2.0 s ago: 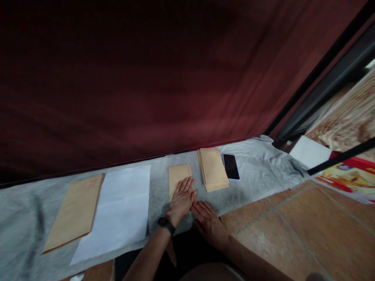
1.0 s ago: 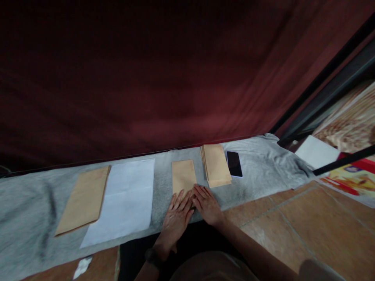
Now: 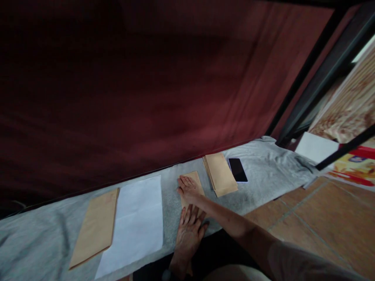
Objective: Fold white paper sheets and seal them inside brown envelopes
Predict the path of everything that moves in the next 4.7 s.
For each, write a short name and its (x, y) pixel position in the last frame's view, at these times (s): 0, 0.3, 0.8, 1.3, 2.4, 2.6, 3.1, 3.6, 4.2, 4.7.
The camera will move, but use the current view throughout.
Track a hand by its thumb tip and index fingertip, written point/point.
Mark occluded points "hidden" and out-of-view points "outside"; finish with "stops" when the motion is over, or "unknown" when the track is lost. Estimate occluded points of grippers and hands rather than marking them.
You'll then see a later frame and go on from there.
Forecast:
brown envelope: (193, 193) (193, 193) (193, 193) (193, 193) (193, 196) (192, 198) (193, 194) (187, 193) (191, 172) (185, 196)
left hand: (204, 225)/(206, 212) (204, 225)/(207, 211) (204, 226)/(205, 211) (201, 233)/(204, 218) (190, 216)/(186, 213) (190, 217)/(186, 212) (190, 219)/(185, 214) (193, 219)/(190, 217) (187, 210)/(183, 205) (195, 211)/(195, 208)
right hand: (178, 189)/(179, 181) (186, 183)/(189, 173) (197, 207)/(196, 193) (207, 229)/(202, 213) (210, 215)/(205, 210) (210, 216)/(206, 212) (210, 211)/(208, 208) (205, 210)/(202, 213) (205, 195)/(199, 188) (205, 226)/(194, 211)

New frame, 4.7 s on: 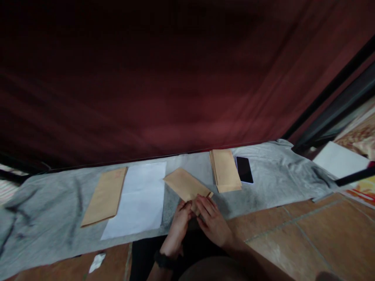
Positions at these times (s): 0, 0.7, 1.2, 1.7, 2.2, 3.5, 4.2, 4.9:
brown envelope: (187, 186) (193, 188) (193, 188) (193, 188) (194, 186) (223, 167) stops
left hand: (195, 202)/(194, 198) (193, 192)/(188, 182) (191, 201)/(191, 188) (195, 213)/(189, 202) (198, 204)/(194, 203) (220, 186)/(216, 180) (219, 188)/(218, 176) (216, 191)/(219, 184)
right hand: (202, 217)/(194, 201) (201, 219)/(197, 203) (200, 220)/(197, 203) (201, 219)/(197, 202) (197, 221)/(197, 200) (235, 184)/(234, 183) (238, 184)/(239, 180) (239, 183)/(241, 181)

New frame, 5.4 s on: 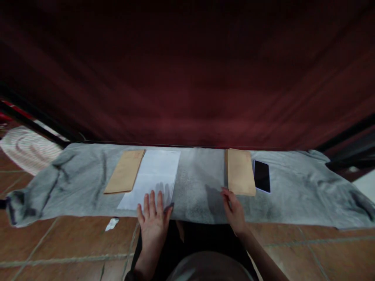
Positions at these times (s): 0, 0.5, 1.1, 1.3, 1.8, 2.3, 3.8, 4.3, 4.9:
white paper sheet: (155, 178) (155, 178) (191, 180) (196, 183) (198, 179) stops
left hand: (170, 206)/(162, 192) (157, 212)/(160, 202) (198, 212)/(207, 203) (207, 214)/(215, 206) (188, 208)/(200, 197) (200, 204)/(200, 190) (200, 191)/(197, 179) (199, 192)/(196, 179) (196, 197)/(193, 183)
right hand: (225, 199)/(221, 191) (212, 201)/(205, 193) (218, 191)/(215, 185) (219, 192)/(220, 184) (222, 196)/(217, 186) (204, 190)/(202, 180) (190, 162)/(188, 156) (197, 180)/(197, 170) (210, 201)/(209, 187)

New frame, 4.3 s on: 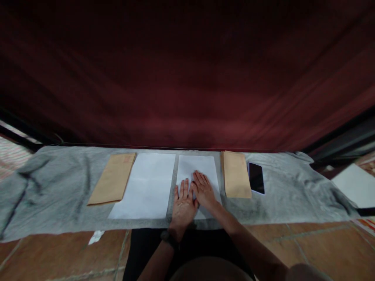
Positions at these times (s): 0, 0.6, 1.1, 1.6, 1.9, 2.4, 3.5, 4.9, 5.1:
left hand: (196, 198)/(193, 184) (193, 203)/(190, 188) (204, 219)/(201, 199) (193, 222)/(189, 201) (192, 220)/(190, 201) (197, 211)/(196, 195) (196, 178)/(190, 167) (203, 221)/(202, 199) (203, 220)/(202, 199)
right hand: (193, 185)/(193, 174) (208, 207)/(207, 192) (209, 209)/(208, 194) (219, 217)/(216, 202) (216, 219)/(213, 203) (213, 222)/(208, 206) (213, 221)/(209, 205) (199, 181)/(200, 171) (199, 175)/(202, 166)

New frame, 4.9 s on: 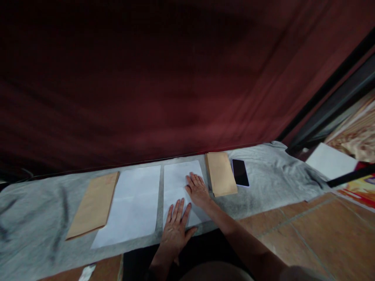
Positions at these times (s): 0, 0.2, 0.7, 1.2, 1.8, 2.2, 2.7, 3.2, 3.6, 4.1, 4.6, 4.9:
left hand: (195, 228)/(191, 206) (195, 227)/(190, 206) (192, 224)/(191, 205) (193, 224)/(191, 204) (194, 224)/(192, 204) (194, 224)/(192, 205) (195, 225)/(192, 206) (194, 221)/(195, 206) (187, 212)/(188, 199) (187, 202)/(184, 188) (182, 209)/(176, 195) (193, 224)/(191, 206)
right hand: (186, 188)/(187, 177) (186, 182)/(188, 172) (187, 185)/(188, 175) (186, 184)/(187, 174) (189, 174)/(192, 166) (186, 189)/(187, 178) (199, 213)/(194, 200) (201, 225)/(194, 209) stops

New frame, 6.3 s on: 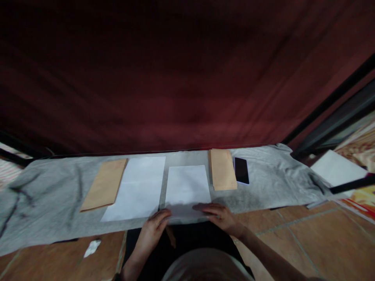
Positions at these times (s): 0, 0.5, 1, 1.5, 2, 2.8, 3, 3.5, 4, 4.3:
white paper sheet: (188, 192) (187, 193) (185, 192) (184, 187) stops
left hand: (166, 220)/(172, 216) (166, 208)/(167, 209) (162, 203)/(162, 202) (164, 193)/(162, 195) (164, 189)/(162, 189) (165, 185)/(164, 185) (166, 187)/(164, 185) (170, 186)/(168, 178) (186, 190)/(184, 180) (183, 190)/(179, 179)
right hand: (208, 218)/(201, 213) (209, 202)/(207, 201) (207, 193)/(205, 194) (202, 189)/(205, 180) (199, 183)/(202, 175) (194, 187)/(193, 178) (187, 190)/(186, 179) (186, 192)/(186, 180) (189, 191)/(187, 181) (196, 189)/(198, 179)

